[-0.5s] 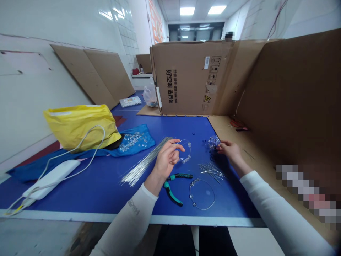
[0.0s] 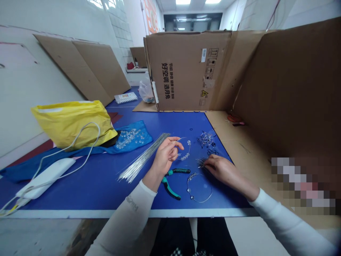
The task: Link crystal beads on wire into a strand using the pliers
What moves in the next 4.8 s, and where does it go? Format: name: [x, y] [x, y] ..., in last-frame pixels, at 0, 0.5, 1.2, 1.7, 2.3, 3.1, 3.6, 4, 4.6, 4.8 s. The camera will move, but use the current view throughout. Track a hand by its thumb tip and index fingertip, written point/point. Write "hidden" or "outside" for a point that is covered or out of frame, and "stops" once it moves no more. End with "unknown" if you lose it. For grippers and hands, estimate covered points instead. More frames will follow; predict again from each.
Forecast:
teal-handled pliers: [168, 181] [168, 181] [168, 181] [168, 181] [168, 181] [168, 181] [168, 181] [161, 183] [178, 163] [186, 160]
wire strand with crystal beads: [186, 151] [187, 153] [184, 153] [187, 151] [186, 153] [190, 160] [181, 155] [161, 145] [145, 141] [163, 148]
short metal wire pin: hidden hidden [202, 148] [199, 150] [197, 150] [194, 154] [186, 144] [162, 131] [144, 124] [168, 133]
left hand: [178, 142]/[179, 140] [180, 144]/[180, 142] [186, 147]/[187, 147] [190, 150]/[191, 151] [190, 150]/[191, 150] [193, 155]/[192, 156] [185, 148]/[184, 149] [164, 134]/[163, 135] [148, 130]/[147, 131] [167, 139]/[166, 139]
right hand: [207, 166]/[204, 167] [202, 165]/[203, 170] [203, 152]/[203, 154] [201, 154]/[202, 156] [199, 151]/[199, 150] [195, 147]/[196, 147] [194, 149]/[192, 147] [168, 197]/[167, 173] [190, 170]/[182, 160] [192, 157]/[187, 160]

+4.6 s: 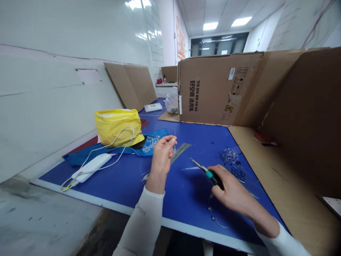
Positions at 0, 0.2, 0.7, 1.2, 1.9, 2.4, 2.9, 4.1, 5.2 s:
teal-handled pliers: [210, 175] [220, 174] [225, 180] stops
wire strand with crystal beads: [174, 149] [190, 158] [197, 152] [200, 153] [202, 154] [202, 154] [201, 157] [200, 166] [202, 162]
short metal wire pin: [175, 133] [196, 144] hidden hidden hidden hidden hidden hidden hidden
left hand: [178, 139]/[176, 140] [195, 149]/[193, 150] [199, 154]/[201, 155] [201, 155]/[203, 156] [200, 155]/[203, 156] [200, 155]/[203, 156] [199, 156]/[202, 157] [202, 159]/[203, 159] [201, 158]/[206, 158]
right hand: [214, 186]/[205, 173] [218, 172]/[212, 174] [224, 175]/[212, 184] [226, 176]/[216, 185] [224, 177]/[215, 185] [225, 177]/[215, 185] [222, 178]/[214, 187] [223, 180]/[215, 188] [223, 182]/[217, 189]

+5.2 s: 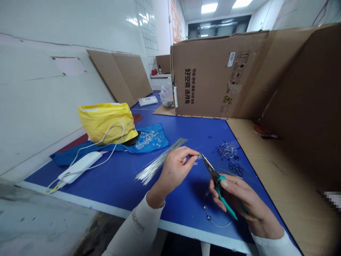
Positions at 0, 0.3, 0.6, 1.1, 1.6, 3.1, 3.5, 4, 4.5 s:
teal-handled pliers: [220, 183] [219, 183] [218, 180] [217, 180] [216, 182] [215, 174] stops
wire strand with crystal beads: [196, 160] [195, 163] [196, 163] [195, 163] [190, 156] [187, 146] [188, 145] [192, 147] [195, 149]
left hand: [195, 156]/[200, 156] [195, 157]/[199, 157] [196, 158]/[199, 158] [197, 158]/[199, 159] [191, 149]/[191, 149] [185, 143]/[183, 146] [185, 143]/[183, 145] [188, 144]/[188, 145] [191, 147]/[192, 148]
right hand: [219, 182]/[212, 190] [216, 183]/[211, 190] [214, 181]/[216, 193] [213, 182]/[215, 190] [213, 183]/[208, 189] [211, 176]/[209, 181] [211, 176]/[208, 180] [211, 176]/[210, 175] [211, 177]/[211, 173]

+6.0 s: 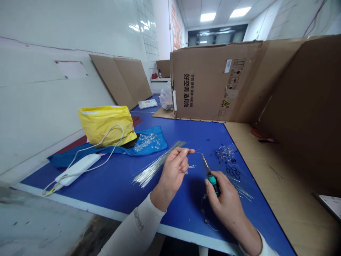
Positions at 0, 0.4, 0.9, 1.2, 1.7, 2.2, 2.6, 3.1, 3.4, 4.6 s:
teal-handled pliers: [212, 180] [212, 182] [211, 182] [211, 181] [210, 182] [209, 183] [209, 183] [209, 183] [210, 184] [208, 196]
wire strand with crystal beads: [191, 158] [185, 160] [184, 164] [184, 164] [182, 166] [182, 167] [181, 168] [181, 169] [181, 169] [193, 168]
left hand: [188, 150]/[186, 153] [185, 148]/[183, 150] [187, 150]/[186, 155] [186, 150]/[185, 154] [187, 151]/[184, 155] [188, 153]/[186, 156] [188, 154]/[186, 157] [189, 154]/[186, 158] [189, 155]/[186, 158] [198, 170]/[193, 171]
right hand: [207, 181]/[207, 176] [208, 185]/[206, 178] [207, 186]/[205, 179] [208, 185]/[207, 175] [208, 185]/[207, 174] [208, 184]/[208, 174] [209, 183]/[208, 175] [210, 184]/[208, 175] [210, 184]/[209, 176] [205, 200]/[202, 200]

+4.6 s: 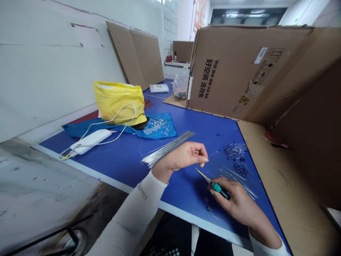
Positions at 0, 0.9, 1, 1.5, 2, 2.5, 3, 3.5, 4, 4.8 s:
teal-handled pliers: [215, 186] [223, 174] [221, 173] [229, 164] [230, 167] [237, 168] [240, 168] [239, 168] [233, 166] [207, 169]
wire strand with crystal beads: [207, 158] [198, 152] [198, 152] [212, 161] [212, 168] [218, 162] [218, 164] [219, 167] [214, 161] [200, 153]
left hand: [213, 161]/[206, 160] [205, 145]/[200, 148] [204, 144]/[200, 147] [211, 163]/[208, 165] [214, 160]/[212, 161] [211, 156]/[207, 158] [210, 158]/[207, 161] [213, 162]/[213, 166] [210, 158]/[209, 159] [197, 143]/[196, 144]
right hand: [212, 190]/[208, 189] [218, 177]/[213, 173] [217, 176]/[213, 173] [221, 167]/[218, 162] [222, 168]/[221, 170] [229, 168]/[228, 169] [232, 167]/[231, 170] [231, 166]/[229, 171] [225, 166]/[223, 165] [206, 172]/[210, 173]

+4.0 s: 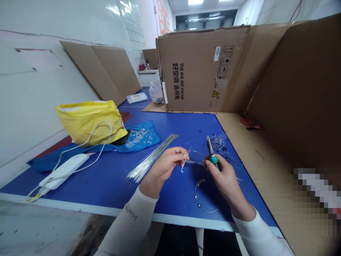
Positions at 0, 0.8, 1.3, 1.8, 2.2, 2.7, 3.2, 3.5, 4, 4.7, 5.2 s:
teal-handled pliers: [214, 159] [194, 168] [183, 170] [187, 175] stops
wire strand with crystal beads: [195, 159] [179, 155] [181, 154] [178, 156] [182, 152] [191, 149] [192, 152] [190, 155] [190, 154] [190, 151] [192, 157]
left hand: [189, 157]/[189, 159] [174, 147]/[174, 148] [177, 146]/[177, 148] [181, 148]/[181, 150] [184, 148]/[183, 151] [186, 157]/[186, 161] [186, 150]/[189, 143] [188, 152]/[190, 153] [187, 152]/[189, 155] [189, 150]/[191, 153] [193, 153]/[192, 156]
right hand: [207, 161]/[206, 160] [193, 171]/[197, 171] [180, 175]/[183, 168] [185, 161]/[180, 156] [181, 153]/[181, 155] [197, 150]/[196, 151] [200, 152]/[197, 153] [196, 152]/[194, 155] [193, 152]/[191, 154] [194, 150]/[190, 150] [193, 151]/[192, 152]

